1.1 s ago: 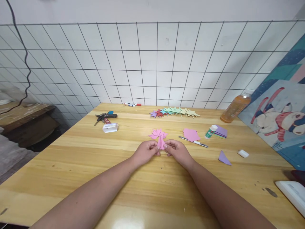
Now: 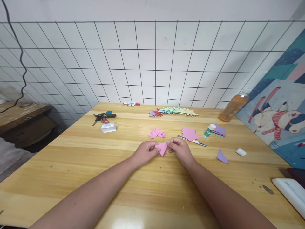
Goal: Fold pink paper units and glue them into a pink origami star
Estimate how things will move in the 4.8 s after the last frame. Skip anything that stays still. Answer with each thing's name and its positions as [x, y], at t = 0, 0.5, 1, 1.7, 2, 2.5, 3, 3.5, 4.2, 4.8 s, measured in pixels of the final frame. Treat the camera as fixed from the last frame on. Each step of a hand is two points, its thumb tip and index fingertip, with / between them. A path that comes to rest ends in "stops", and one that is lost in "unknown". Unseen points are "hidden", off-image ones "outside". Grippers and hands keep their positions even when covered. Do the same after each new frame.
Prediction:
folded pink paper unit: [162, 148] [159, 143] [160, 143] [161, 143] [161, 143] [160, 141] [163, 144] [163, 147] [162, 147] [162, 151]
left hand: [161, 150]/[160, 154] [159, 144]/[157, 148] [160, 145]/[159, 150] [163, 148]/[162, 149] [162, 148]/[162, 150] [160, 146]/[161, 147] [161, 147]/[161, 149] [160, 150]/[159, 153] [160, 149]/[160, 150] [161, 148]/[160, 153]
right hand: [167, 142]/[168, 146] [167, 144]/[168, 135] [162, 151]/[158, 150] [162, 146]/[164, 147] [162, 146]/[164, 148] [160, 147]/[161, 144] [161, 147]/[166, 150] [161, 148]/[163, 148] [161, 147]/[162, 146] [162, 147]/[161, 146]

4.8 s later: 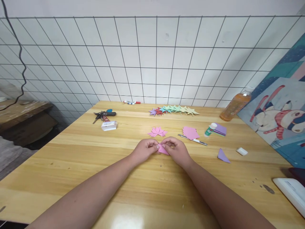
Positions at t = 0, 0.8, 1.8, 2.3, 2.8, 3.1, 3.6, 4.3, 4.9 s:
left hand: [162, 146]/[160, 151] [160, 145]/[158, 151] [159, 147]/[159, 151] [157, 145]/[158, 149] [162, 146]/[162, 153] [163, 151]/[161, 157] [163, 148]/[163, 156] [162, 147]/[162, 154] [159, 147]/[160, 152]
right hand: [163, 145]/[162, 144] [165, 148]/[160, 148] [162, 147]/[163, 150] [162, 145]/[164, 149] [163, 145]/[162, 144] [162, 147]/[163, 149] [164, 144]/[165, 146] [164, 144]/[165, 146] [163, 149]/[160, 144]

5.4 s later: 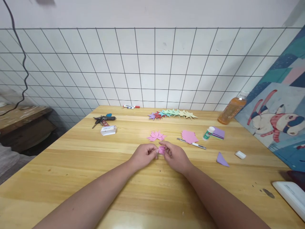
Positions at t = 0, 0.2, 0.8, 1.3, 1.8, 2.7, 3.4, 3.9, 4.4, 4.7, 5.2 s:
folded pink paper unit: [162, 151] [162, 150] [161, 152] [158, 153] [157, 154] [156, 155] [157, 155] [157, 154] [158, 152] stops
left hand: [158, 151]/[158, 156] [157, 151]/[158, 156] [158, 150]/[159, 147] [159, 149]/[158, 147] [158, 150]/[158, 148] [159, 149]/[159, 146] [160, 149]/[160, 146] [160, 149]/[159, 145] [162, 153]/[161, 146] [162, 152]/[160, 144] [161, 152]/[160, 141]
right hand: [166, 153]/[160, 144] [166, 151]/[160, 142] [163, 148]/[160, 149] [167, 152]/[159, 150] [164, 152]/[159, 152] [163, 153]/[161, 154] [162, 154]/[160, 154] [162, 155]/[160, 155] [162, 152]/[161, 152] stops

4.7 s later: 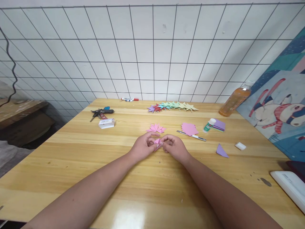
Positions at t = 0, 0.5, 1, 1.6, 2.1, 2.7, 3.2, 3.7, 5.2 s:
left hand: [161, 144]/[160, 137] [160, 144]/[159, 134] [162, 145]/[159, 149] [160, 143]/[158, 146] [161, 145]/[157, 150] [158, 139]/[157, 142] [161, 144]/[162, 144] [161, 147]/[154, 152] [156, 147]/[158, 149]

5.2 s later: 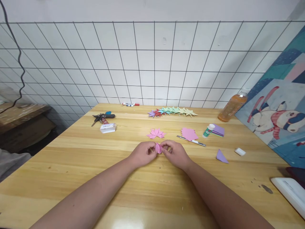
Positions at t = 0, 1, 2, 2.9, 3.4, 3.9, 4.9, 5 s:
left hand: [156, 152]/[159, 154] [159, 150]/[158, 151] [159, 147]/[160, 146] [159, 150]/[158, 149] [158, 150]/[158, 149] [159, 150]/[158, 150] stops
right hand: [164, 150]/[159, 147] [164, 148]/[161, 148] [165, 151]/[160, 148] [166, 149]/[162, 148] [165, 149]/[161, 147] [161, 150]/[160, 148] [161, 152]/[164, 152] [161, 152]/[162, 150]

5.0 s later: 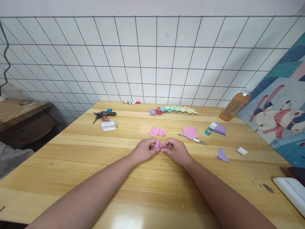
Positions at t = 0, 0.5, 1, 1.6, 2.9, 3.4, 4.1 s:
left hand: [162, 150]/[161, 149] [162, 150]/[162, 149] [162, 149]/[162, 146] [163, 149]/[162, 146] [160, 143]/[162, 139] [160, 149]/[160, 136] [162, 149]/[161, 135]

